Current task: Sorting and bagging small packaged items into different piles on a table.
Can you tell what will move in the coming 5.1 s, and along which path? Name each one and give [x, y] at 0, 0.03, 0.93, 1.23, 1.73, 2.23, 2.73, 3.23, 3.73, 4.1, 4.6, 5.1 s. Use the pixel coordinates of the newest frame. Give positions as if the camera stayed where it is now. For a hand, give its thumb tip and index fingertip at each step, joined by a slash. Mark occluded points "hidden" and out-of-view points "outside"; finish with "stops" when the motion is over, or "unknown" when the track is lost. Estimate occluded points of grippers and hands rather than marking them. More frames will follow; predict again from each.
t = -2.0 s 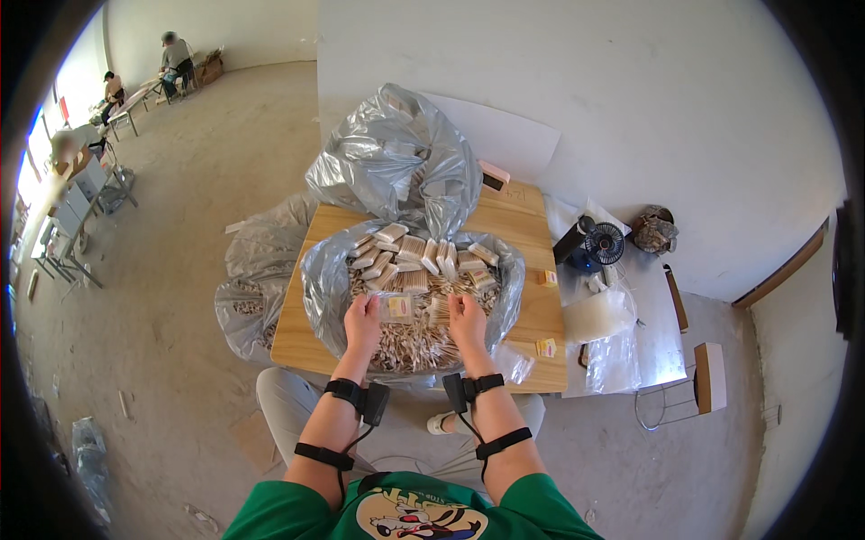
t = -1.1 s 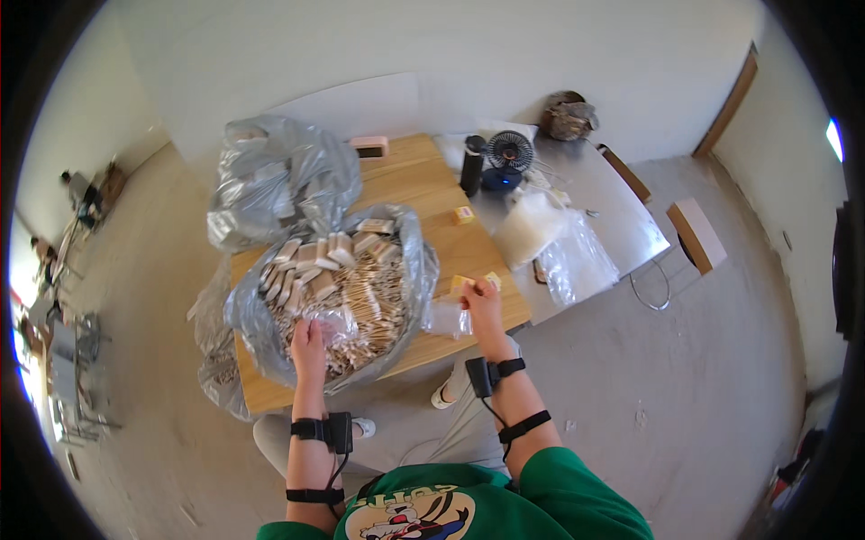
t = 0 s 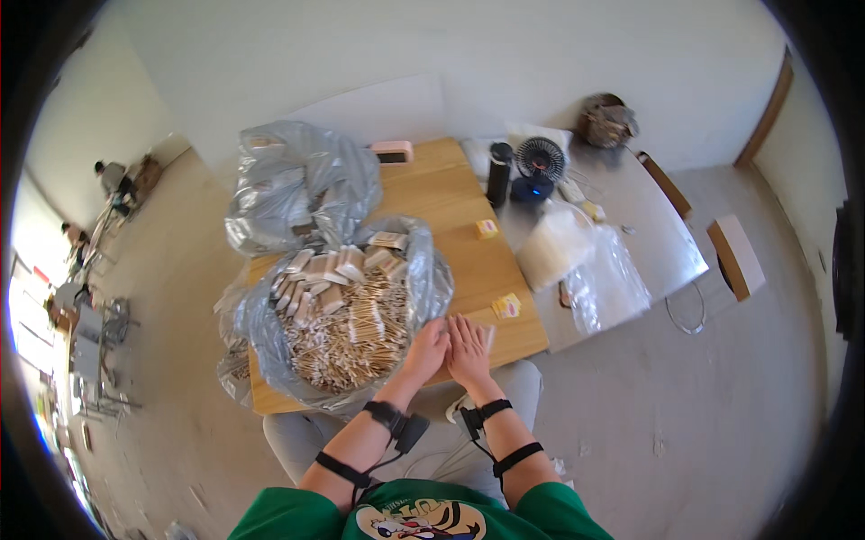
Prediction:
small clear cotton swab bag: [331, 300] [331, 300] [326, 296] [338, 351] [349, 354] [350, 354] [347, 350] [345, 341] [348, 328] [354, 326] [348, 327] [343, 319]
left hand: [439, 332]/[440, 318] [437, 332]/[439, 318] [322, 305]/[313, 310] [334, 332]/[336, 338] [348, 340]/[348, 344] [348, 340]/[351, 344] [346, 343]/[348, 346] [339, 342]/[338, 344] [326, 329]/[336, 331] [340, 331]/[341, 334] [346, 331]/[340, 323] [323, 321]/[322, 325]
right hand: [448, 342]/[456, 319] [446, 345]/[453, 321] [396, 336]/[392, 323] [335, 351]/[329, 333] [348, 346]/[341, 334] [349, 346]/[343, 328] [350, 345]/[346, 332] [347, 341]/[345, 327] [365, 326]/[366, 313] [377, 320]/[375, 314] [349, 322]/[353, 319] [357, 312]/[362, 313]

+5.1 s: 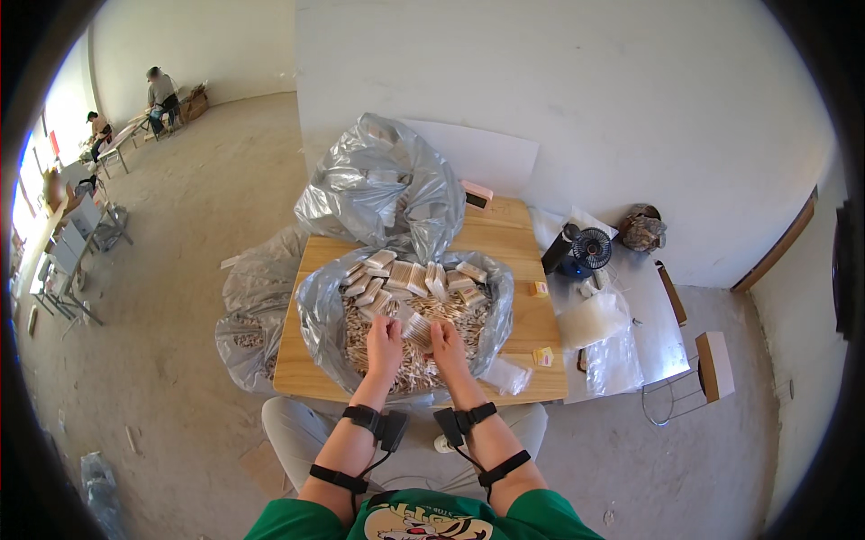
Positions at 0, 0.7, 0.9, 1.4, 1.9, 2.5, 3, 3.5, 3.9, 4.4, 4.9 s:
small clear cotton swab bag: [415, 327] [419, 342] [414, 341] [399, 332] [395, 326] [387, 329] [451, 361] [498, 376] [510, 377] stops
small yellow paper label: hidden hidden hidden [403, 333] [399, 327] [429, 342] [549, 353] stops
bunch of cotton swabs: hidden [423, 342] [421, 341] [430, 332] [442, 328] stops
left hand: [398, 322]/[394, 325] [400, 332]/[394, 343] [395, 327]/[390, 338] [376, 320]/[369, 330] [382, 310]/[376, 314] [366, 311]/[367, 315] [432, 342]/[434, 347] [488, 360]/[490, 364] [504, 361]/[504, 356] [383, 307]/[375, 297] [362, 304]/[361, 307]
right hand: [434, 324]/[434, 326] [438, 327]/[440, 337] [433, 327]/[436, 335] [439, 315]/[447, 324] [416, 335]/[419, 323] [430, 351]/[432, 341] [545, 359]/[544, 355] [540, 361]/[545, 358] [488, 377]/[498, 359] [484, 374]/[496, 356] [494, 347]/[500, 336]

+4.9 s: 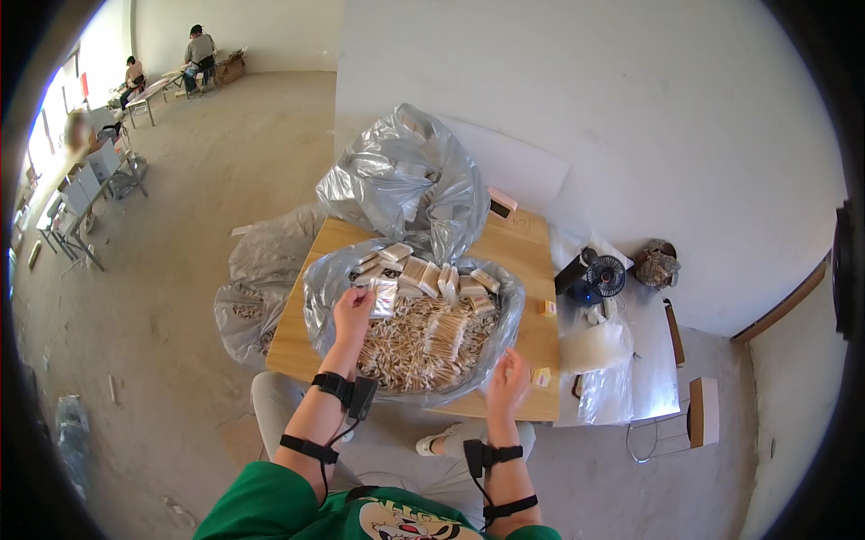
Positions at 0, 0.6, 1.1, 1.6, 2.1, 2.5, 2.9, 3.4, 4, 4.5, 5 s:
small clear cotton swab bag: [383, 297] [416, 329] [409, 364] [413, 353] [418, 360] [418, 349] [418, 344] [415, 342] [421, 340] [393, 333] [407, 338]
small yellow paper label: hidden [418, 328] hidden hidden hidden hidden hidden hidden hidden [395, 333] [414, 342]
bunch of cotton swabs: hidden hidden hidden hidden hidden hidden hidden hidden [425, 341] [442, 333] [446, 332]
left hand: [374, 294]/[373, 296] [404, 345]/[406, 352] [413, 349]/[410, 359] [415, 357]/[408, 360] [415, 361]/[408, 362] [415, 358]/[406, 352] [411, 345]/[401, 341] [413, 338]/[407, 338] [406, 325]/[404, 336] [377, 315]/[375, 327] [391, 317]/[387, 320]
right hand: [499, 360]/[507, 350] [425, 337]/[430, 330] [419, 359]/[421, 343] [419, 362]/[423, 348] [432, 356]/[437, 344] [437, 354]/[436, 348] [441, 341]/[441, 335] [426, 329]/[427, 330] [448, 327]/[446, 334] [456, 324]/[460, 329] [430, 339]/[428, 333]

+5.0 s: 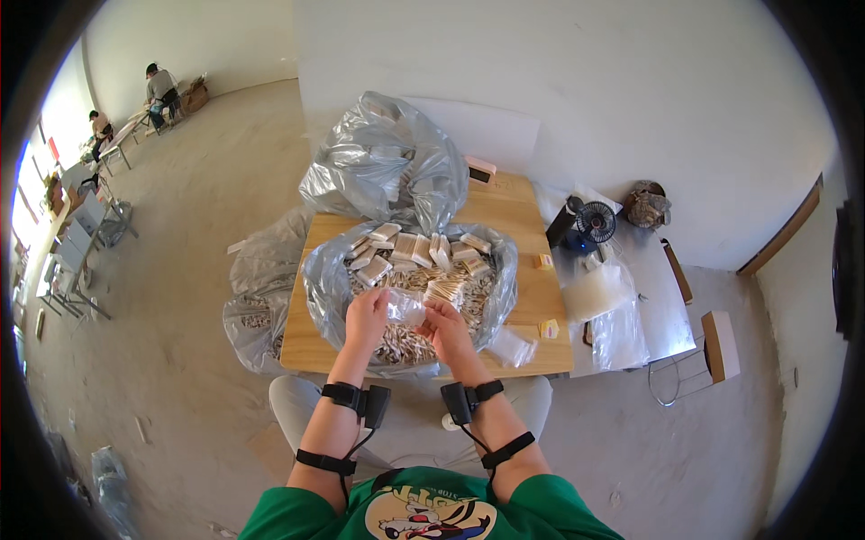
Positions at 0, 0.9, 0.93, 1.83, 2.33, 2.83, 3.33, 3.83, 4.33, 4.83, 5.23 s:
small clear cotton swab bag: [406, 309] [493, 350] [495, 352] [523, 352] [525, 350] [516, 349] stops
small clear cotton swab bag: [373, 270] [373, 270] [373, 270] [373, 270] [378, 270] [410, 284] [428, 306] [419, 328] [421, 326] [423, 313] [418, 315]
small yellow paper label: [414, 313] [544, 328] stops
small yellow paper label: hidden hidden hidden hidden hidden [411, 283] [429, 304] hidden hidden hidden hidden
left hand: [388, 293]/[385, 298] [481, 329]/[485, 335] [485, 330]/[488, 336] [438, 293]/[438, 288] [382, 278]/[373, 269] [399, 283]/[404, 291] [412, 319]/[416, 325] [423, 325]/[419, 334] [423, 335]/[416, 337] [408, 314]/[406, 315] [418, 313]/[412, 312]
right hand: [429, 309]/[427, 304] [550, 333]/[551, 334] [549, 333]/[550, 333] [490, 346]/[505, 328] [493, 346]/[506, 326] [476, 303]/[482, 291] [439, 301]/[444, 294] [429, 333]/[428, 317] [432, 326]/[433, 315] [445, 319]/[443, 309] [428, 305]/[427, 303]

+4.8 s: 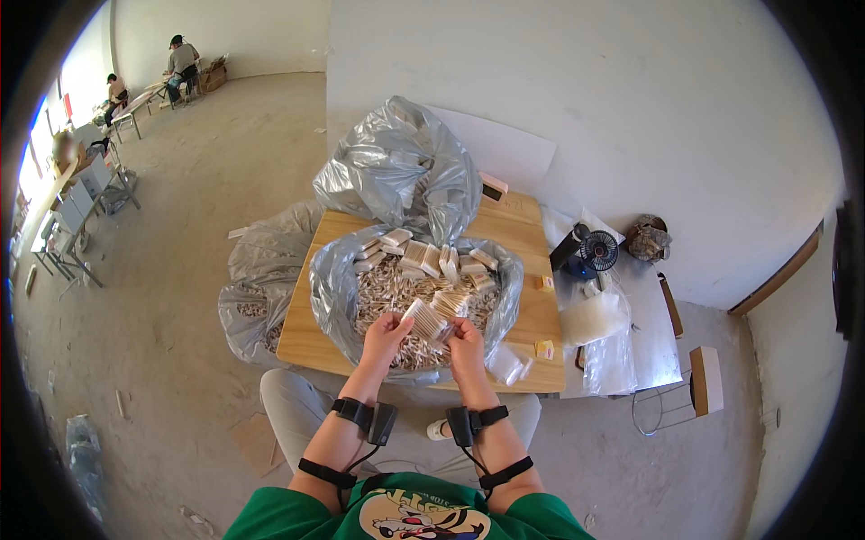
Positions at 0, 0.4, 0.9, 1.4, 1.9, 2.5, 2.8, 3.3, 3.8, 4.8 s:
small clear cotton swab bag: [427, 321] [423, 322] [419, 315] [424, 327] [409, 325] [381, 306] [399, 308] [417, 319] [505, 367] [523, 362]
small yellow paper label: hidden hidden hidden hidden hidden [388, 308] [408, 316] [482, 333] [536, 349] [545, 350]
bunch of cotton swabs: hidden hidden hidden [428, 328] [424, 329] [430, 309] [449, 311] stops
left hand: [412, 320]/[409, 321] [422, 320]/[415, 319] [401, 302]/[401, 306] [407, 312]/[402, 323] [392, 311]/[389, 315] [364, 293]/[361, 298] [381, 289]/[379, 289] [383, 302]/[387, 309] [476, 344]/[477, 349] [434, 288]/[437, 279]
right hand: [446, 329]/[446, 319] [433, 313]/[431, 311] [443, 311]/[436, 314] [443, 314]/[442, 322] [436, 310]/[436, 322] [430, 295]/[436, 295] [435, 313]/[422, 314] [494, 339]/[494, 332] [541, 355]/[540, 354] [483, 361]/[497, 344]

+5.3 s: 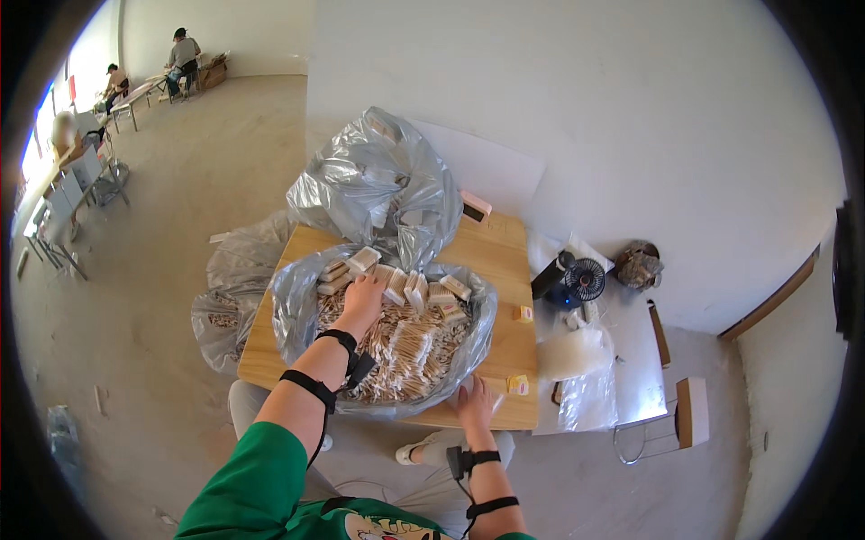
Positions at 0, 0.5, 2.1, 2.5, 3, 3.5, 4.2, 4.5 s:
small clear cotton swab bag: [489, 400] [471, 406] stops
small clear cotton swab bag: [380, 277] [376, 288] [383, 369] [380, 378] [384, 358] [379, 366] stops
left hand: [379, 297]/[385, 283] [349, 286]/[345, 287] [376, 372]/[371, 378] [378, 377]/[371, 378] [370, 359]/[364, 356] [374, 353]/[369, 354] [363, 342]/[359, 355] [370, 351]/[362, 358]
right hand: [465, 388]/[476, 375] [448, 373]/[451, 363] [396, 375]/[400, 359] [390, 371]/[391, 361] [409, 361]/[407, 353] [392, 345]/[391, 347] [408, 352]/[405, 358] [407, 351]/[402, 362]

